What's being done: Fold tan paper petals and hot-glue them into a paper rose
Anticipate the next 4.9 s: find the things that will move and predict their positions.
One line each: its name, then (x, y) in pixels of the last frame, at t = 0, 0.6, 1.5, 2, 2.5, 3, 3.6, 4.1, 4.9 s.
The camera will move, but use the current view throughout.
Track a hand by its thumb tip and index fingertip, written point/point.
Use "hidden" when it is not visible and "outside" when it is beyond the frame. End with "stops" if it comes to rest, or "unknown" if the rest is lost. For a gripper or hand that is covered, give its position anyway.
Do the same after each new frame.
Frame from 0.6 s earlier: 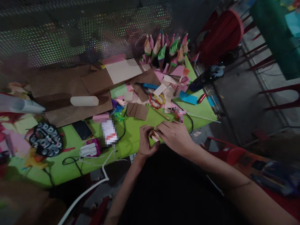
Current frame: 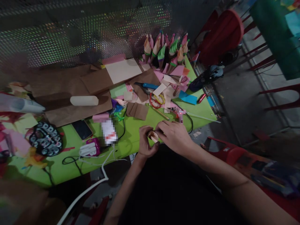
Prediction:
left hand: (158, 143)/(152, 129) (151, 137)/(150, 129) (149, 139)/(149, 130) (151, 141)/(150, 130) (153, 141)/(151, 129) (154, 139)/(151, 128) (156, 137)/(152, 128) (156, 138)/(151, 129) (157, 140)/(153, 130)
right hand: (157, 130)/(158, 133) (156, 131)/(153, 132) (155, 136)/(150, 139) (154, 141)/(150, 141) (155, 137)/(153, 140) (157, 132)/(151, 136) (155, 131)/(155, 131) (156, 134)/(150, 135) (156, 136)/(153, 136)

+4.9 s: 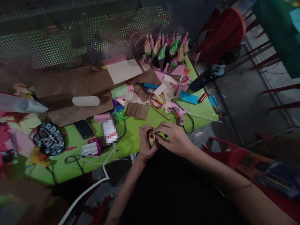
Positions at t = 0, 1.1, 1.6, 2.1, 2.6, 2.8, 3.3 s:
tan paper rose in brown wrap: (152, 136) (149, 134) (147, 132) (145, 130) stops
left hand: (157, 139)/(153, 130) (153, 136)/(150, 130) (151, 133)/(149, 128) (150, 131)/(147, 126) (148, 130)/(148, 127) stops
right hand: (156, 135)/(153, 136) (155, 130)/(153, 132) (156, 131)/(151, 132) (153, 131)/(149, 131) (150, 131)/(148, 132) (150, 130)/(148, 132) (150, 131)/(148, 134)

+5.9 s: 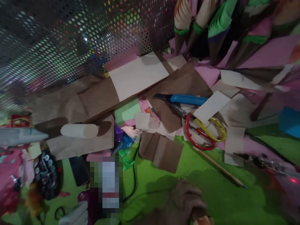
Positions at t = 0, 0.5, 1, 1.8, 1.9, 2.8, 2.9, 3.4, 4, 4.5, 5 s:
tan paper rose in brown wrap: (203, 221) (198, 206) (170, 179) (170, 181) (173, 184) (171, 176) (172, 177) (174, 175) (174, 183) (172, 174) (172, 175)
pink hot glue gun: (281, 173) (281, 173) (281, 173) (281, 173) (281, 173) outside outside outside outside outside outside
left hand: (205, 219)/(206, 206) (204, 218)/(202, 195) (181, 191)/(175, 166) (179, 196)/(174, 169) (180, 197)/(174, 170) (178, 187)/(173, 166) (179, 190)/(174, 169) (181, 184)/(176, 166) (184, 196)/(176, 173) (180, 184)/(173, 166) (179, 185)/(173, 167)

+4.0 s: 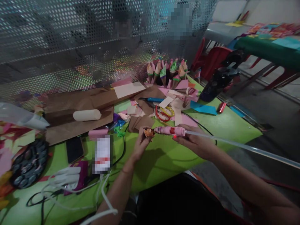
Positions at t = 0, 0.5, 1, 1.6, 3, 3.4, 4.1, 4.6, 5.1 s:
pink hot glue gun: (172, 131) (172, 133) (172, 132) (170, 132) (195, 120) (198, 126) stops
right hand: (172, 136)/(175, 139) (173, 136)/(175, 138) (173, 136)/(175, 138) (171, 136)/(174, 139) (192, 126)/(194, 135) (198, 125)/(203, 129) (160, 135)/(154, 137) (159, 134)/(155, 135) (158, 135)/(157, 137)

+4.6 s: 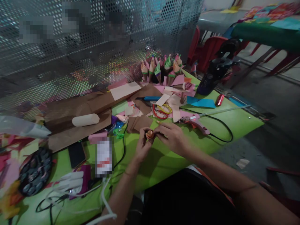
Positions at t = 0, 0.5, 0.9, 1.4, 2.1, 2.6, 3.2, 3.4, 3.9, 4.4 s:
tan paper rose in brown wrap: (150, 134) (149, 134) (150, 136) (151, 136) (153, 139) (153, 140) (153, 139) (153, 139) (152, 138) (151, 137)
left hand: (154, 136)/(151, 132) (152, 137)/(148, 131) (153, 138)/(149, 132) (155, 139)/(151, 132) (157, 144)/(153, 134) (158, 144)/(154, 134) (157, 143)/(154, 135) (157, 143)/(154, 134) (156, 141)/(151, 134) (155, 141)/(151, 134)
right hand: (157, 133)/(153, 134) (156, 134)/(154, 137) (156, 136)/(154, 138) (158, 136)/(156, 137) (158, 134)/(158, 137) (158, 133)/(158, 136) (158, 134)/(158, 137) (158, 135)/(158, 137) (158, 134)/(159, 135) (157, 138)/(152, 141)

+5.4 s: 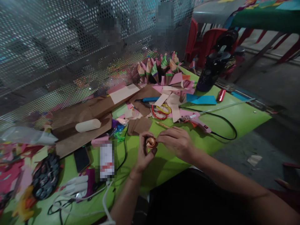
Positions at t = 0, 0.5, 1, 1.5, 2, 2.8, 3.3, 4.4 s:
left hand: (156, 148)/(152, 138) (158, 147)/(153, 138) (159, 149)/(154, 138) (158, 147)/(153, 138) (159, 146)/(155, 138) (160, 149)/(156, 139) (162, 150)/(156, 139) (151, 150)/(154, 139)
right hand: (161, 139)/(155, 142) (160, 144)/(154, 145) (164, 143)/(156, 144) (162, 143)/(158, 145) (160, 145)/(157, 146) (165, 145)/(156, 146) (165, 143)/(156, 144) (163, 143)/(157, 145)

